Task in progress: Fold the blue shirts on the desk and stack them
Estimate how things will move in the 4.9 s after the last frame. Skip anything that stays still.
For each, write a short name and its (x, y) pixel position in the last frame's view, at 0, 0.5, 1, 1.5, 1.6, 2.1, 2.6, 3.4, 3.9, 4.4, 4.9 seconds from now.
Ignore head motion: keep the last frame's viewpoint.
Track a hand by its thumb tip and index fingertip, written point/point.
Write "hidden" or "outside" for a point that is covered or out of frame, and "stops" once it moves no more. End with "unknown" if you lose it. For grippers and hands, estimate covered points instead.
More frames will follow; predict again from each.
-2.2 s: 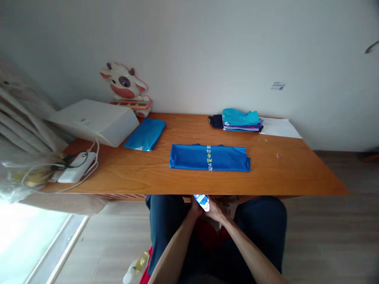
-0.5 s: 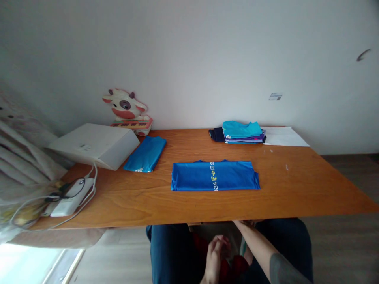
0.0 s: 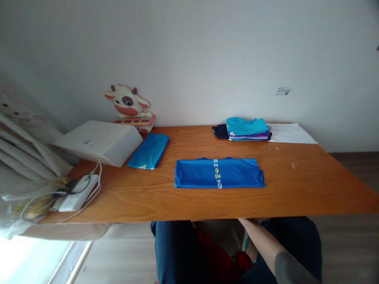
royal blue shirt with white and yellow lettering: (219, 174) (219, 174) (219, 174) (215, 177) (208, 183) (197, 185) (219, 179) (221, 180) (221, 181) (226, 173) (233, 156)

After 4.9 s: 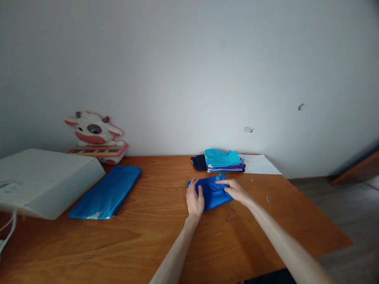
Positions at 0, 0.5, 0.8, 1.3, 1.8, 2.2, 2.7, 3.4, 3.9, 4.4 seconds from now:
royal blue shirt with white and yellow lettering: (211, 193) (211, 142) (221, 155) (220, 158) stops
light blue sleeveless marathon shirt: (108, 192) (108, 192) (108, 192) (108, 192) (108, 192) (108, 192) (110, 190) (169, 187) (186, 211) (215, 226)
left hand: (199, 187)/(198, 181) (188, 181)/(189, 181) (191, 180)/(193, 182) (193, 181)/(196, 182) (196, 182)/(197, 180) (182, 191)/(182, 184) (128, 197)/(119, 190) (173, 208)/(174, 192) (187, 232)/(193, 218) (216, 229)/(221, 220)
right hand: (226, 190)/(215, 184) (224, 131)/(215, 129) (231, 148)/(226, 146) (231, 155)/(228, 150) (207, 161)/(208, 155) (205, 196)/(205, 186) (208, 198)/(207, 188) (207, 197)/(206, 187) (215, 212)/(209, 210) (232, 227)/(231, 223)

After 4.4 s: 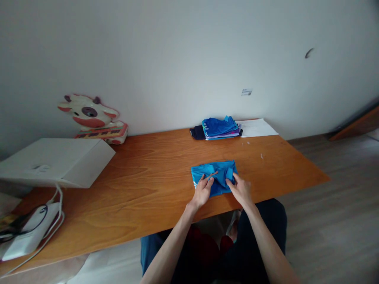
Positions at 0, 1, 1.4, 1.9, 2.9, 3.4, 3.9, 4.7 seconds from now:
light blue sleeveless marathon shirt: (214, 177) (180, 190) (182, 189) (189, 163) (197, 189) (200, 195) (199, 193) (199, 188)
right hand: (228, 176)/(228, 174) (223, 172)/(226, 165) (221, 161)/(222, 161) (249, 167)/(247, 165) (228, 171)/(227, 170) (234, 181)/(234, 184) (214, 168)/(210, 161) (214, 156)/(214, 146)

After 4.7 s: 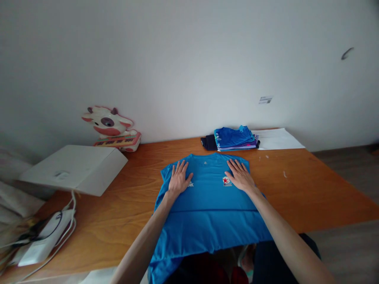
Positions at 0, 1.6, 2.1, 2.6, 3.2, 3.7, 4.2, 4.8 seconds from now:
light blue sleeveless marathon shirt: (209, 209) (207, 236) (207, 236) (211, 234) stops
right hand: (226, 172)/(227, 160) outside (261, 254)/(257, 247) (173, 180)/(173, 179) (172, 180)/(172, 180) (176, 181)/(173, 179) (152, 181)/(157, 179) (148, 180)/(152, 178)

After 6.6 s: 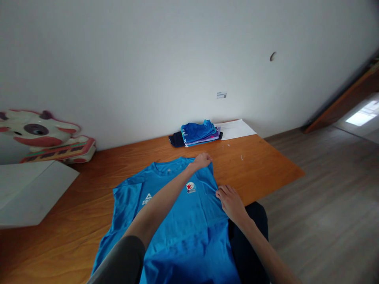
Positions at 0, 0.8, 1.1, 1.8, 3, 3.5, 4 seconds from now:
left hand: (211, 160)/(210, 162) (212, 158)/(212, 153) (192, 163)/(192, 159) (135, 191)/(129, 182) outside unknown
right hand: (219, 195)/(217, 198) (222, 197)/(220, 195) (211, 182)/(207, 172) (198, 172)/(200, 162) unknown

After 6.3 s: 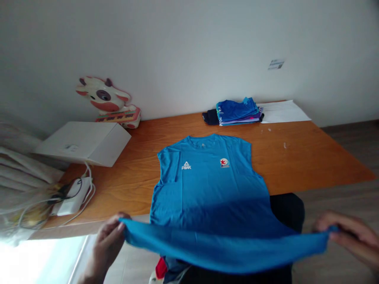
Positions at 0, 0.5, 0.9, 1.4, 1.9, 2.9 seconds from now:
light blue sleeveless marathon shirt: (209, 200) (206, 166) (206, 167) (205, 166) (204, 166) (202, 168)
left hand: (125, 219)/(127, 219) (160, 141)/(160, 142) (162, 143)/(161, 141) (163, 145)/(166, 142) (165, 147)/(169, 140) (168, 145)/(167, 138)
right hand: (315, 212)/(314, 205) (242, 131)/(243, 132) (242, 135)/(245, 132) (243, 138)/(239, 136) (243, 142)/(241, 126) (238, 140)/(236, 131)

